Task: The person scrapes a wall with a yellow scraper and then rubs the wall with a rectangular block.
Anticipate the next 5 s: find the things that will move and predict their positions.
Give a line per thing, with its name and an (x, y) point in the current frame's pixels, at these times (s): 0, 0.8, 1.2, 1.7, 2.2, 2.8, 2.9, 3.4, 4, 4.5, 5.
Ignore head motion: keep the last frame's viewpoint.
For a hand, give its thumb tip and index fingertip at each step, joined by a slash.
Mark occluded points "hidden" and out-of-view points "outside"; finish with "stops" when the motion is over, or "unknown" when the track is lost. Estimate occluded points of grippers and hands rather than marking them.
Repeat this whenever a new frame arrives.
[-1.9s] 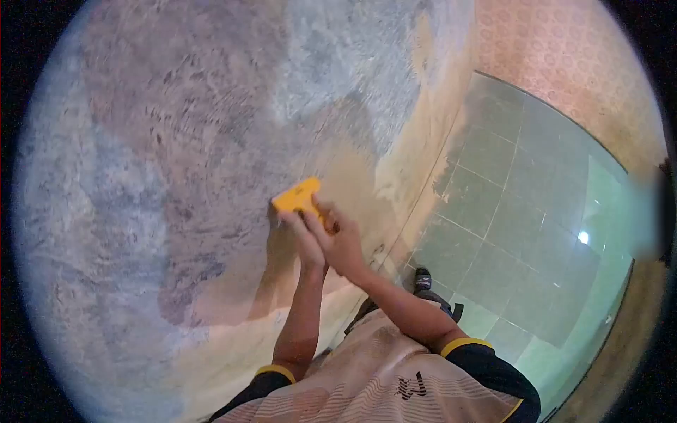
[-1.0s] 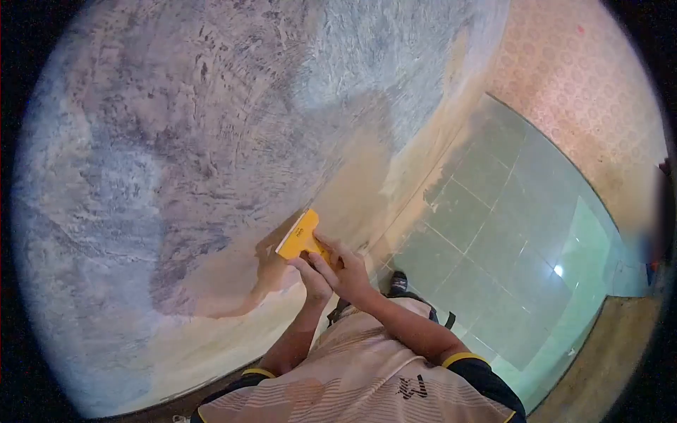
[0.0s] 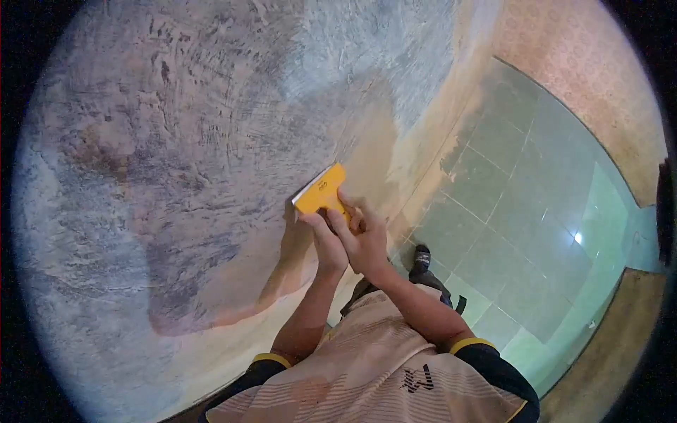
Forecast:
yellow scraper: (325, 196) (315, 219) (313, 229) (313, 223) (318, 209) (318, 211) (320, 207) (317, 219) (324, 196) (319, 203) (319, 212)
left hand: (305, 214)/(331, 203) (289, 242)/(322, 223) (289, 257)/(320, 232) (295, 242)/(330, 221) (293, 233)/(328, 216) (295, 231)/(337, 216) (297, 230)/(333, 213) (291, 244)/(333, 228) (304, 222)/(323, 200) (292, 228)/(330, 207) (293, 231)/(334, 220)
right hand: (331, 218)/(341, 194) (326, 238)/(332, 217) (325, 249)/(329, 223) (324, 245)/(331, 220) (327, 231)/(332, 209) (330, 229)/(338, 206) (330, 227)/(337, 204) (330, 240)/(335, 215) (333, 217)/(340, 195) (329, 222)/(336, 202) (327, 229)/(333, 217)

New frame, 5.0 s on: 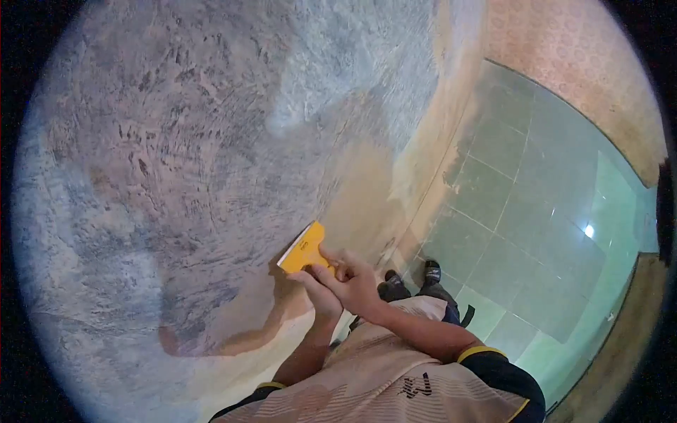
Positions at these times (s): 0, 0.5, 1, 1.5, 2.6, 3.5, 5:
yellow scraper: (308, 253) (308, 254) (308, 240) (308, 246) (313, 241) (313, 239) (295, 275)
left hand: (284, 273)/(324, 258) (286, 278)/(327, 257) (276, 266)/(317, 254) (286, 260)/(325, 256) (294, 253)/(332, 248) (298, 249)/(332, 242) (281, 282)/(317, 270)
right hand: (316, 268)/(322, 256) (321, 273)/(326, 254) (317, 260)/(322, 249) (318, 260)/(326, 251) (323, 256)/(327, 243) (323, 258)/(328, 247) (306, 292)/(314, 280)

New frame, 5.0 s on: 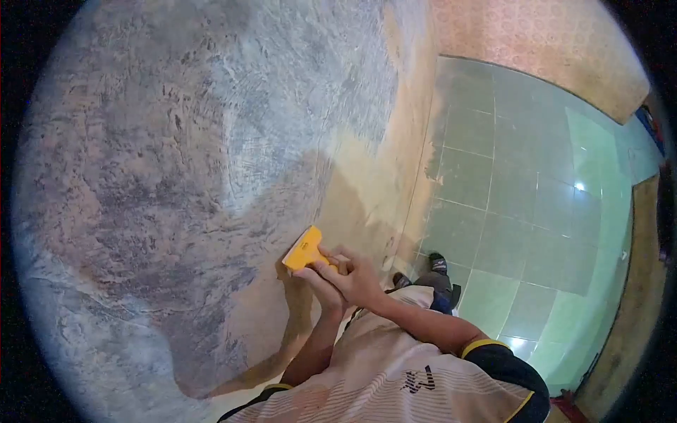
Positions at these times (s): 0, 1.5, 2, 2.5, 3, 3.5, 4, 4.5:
yellow scraper: (308, 252) (310, 251) (314, 231) (311, 244) (315, 238) stops
left hand: (296, 254)/(327, 242) (294, 262)/(325, 250) (301, 250)/(328, 243) (294, 258)/(323, 247) (301, 254)/(331, 238) (307, 262)/(327, 242) (296, 262)/(328, 238) (307, 257)/(334, 238)
right hand: (321, 267)/(326, 257) (324, 261)/(330, 254) (327, 246)/(328, 235) (323, 255)/(327, 242) (328, 249)/(328, 238) (334, 262)/(330, 241) (327, 257)/(326, 237) (330, 254)/(330, 237)

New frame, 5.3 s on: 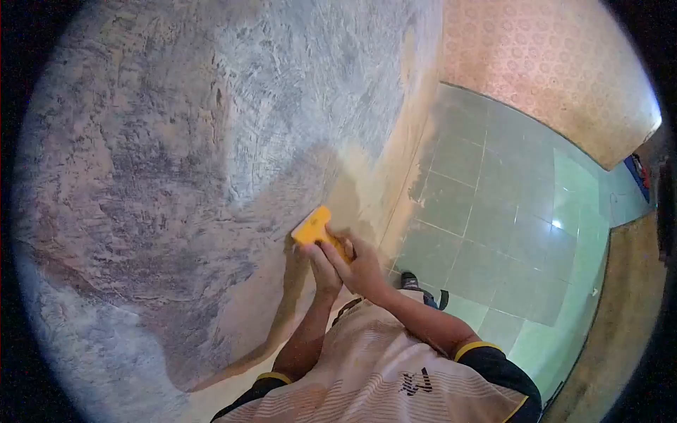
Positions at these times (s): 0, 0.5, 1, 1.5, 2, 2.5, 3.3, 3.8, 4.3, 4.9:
left hand: (301, 245)/(333, 236) (304, 263)/(338, 251) (294, 263)/(327, 248) (296, 255)/(328, 246) (304, 268)/(316, 244) (299, 254)/(332, 248) (295, 247)/(336, 234) (288, 251)/(326, 245) (290, 237)/(329, 233) (291, 246)/(326, 236)
right hand: (328, 245)/(332, 228) (324, 259)/(328, 240) (325, 263)/(327, 241) (324, 258)/(328, 237) (323, 261)/(328, 237) (325, 266)/(327, 242) (326, 252)/(332, 235) (320, 257)/(326, 239) (324, 246)/(328, 229) (323, 248)/(329, 231)

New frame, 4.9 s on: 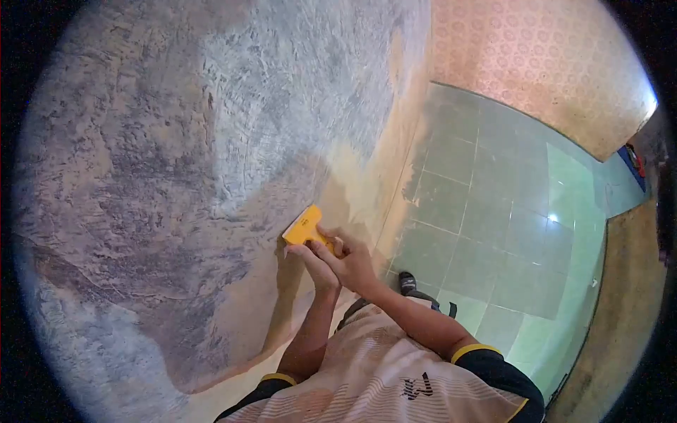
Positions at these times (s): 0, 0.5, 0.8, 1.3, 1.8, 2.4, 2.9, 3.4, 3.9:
yellow scraper: (307, 229) (304, 241) (305, 236) (304, 240) (301, 238) (305, 234) (309, 231) (314, 208) (311, 216)
left hand: (284, 245)/(319, 235) (283, 259)/(317, 240) (281, 254)/(318, 237) (282, 262)/(320, 242) (276, 257)/(304, 239) (280, 255)/(321, 242) (283, 243)/(320, 232) (288, 225)/(324, 216) (306, 215)/(330, 198)
right hand: (316, 246)/(321, 229) (315, 257)/(321, 241) (314, 253)/(319, 235) (315, 258)/(319, 240) (314, 254)/(317, 236) (318, 248)/(320, 232) (322, 244)/(325, 230) (322, 229)/(327, 215) (321, 229)/(327, 214)

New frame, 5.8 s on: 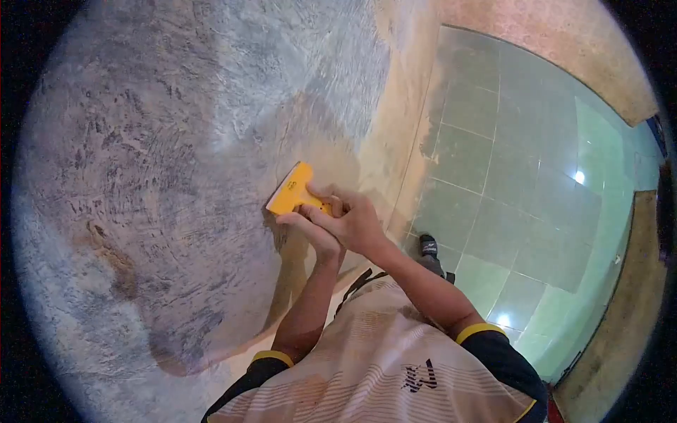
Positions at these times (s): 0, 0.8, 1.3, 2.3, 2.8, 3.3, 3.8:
yellow scraper: (296, 194) (295, 206) (298, 188) (291, 208) (288, 196) (283, 201) (291, 197)
left hand: (272, 218)/(309, 202) (264, 226)/(307, 201) (268, 199)/(311, 186) (263, 219)/(297, 205) (263, 218)/(294, 193) (306, 204)/(281, 210) (264, 211)/(298, 195)
right hand: (310, 214)/(315, 193) (309, 224)/(314, 208) (309, 207)/(317, 199) (304, 222)/(310, 203) (304, 216)/(310, 202) (295, 221)/(302, 202) (307, 214)/(310, 200)

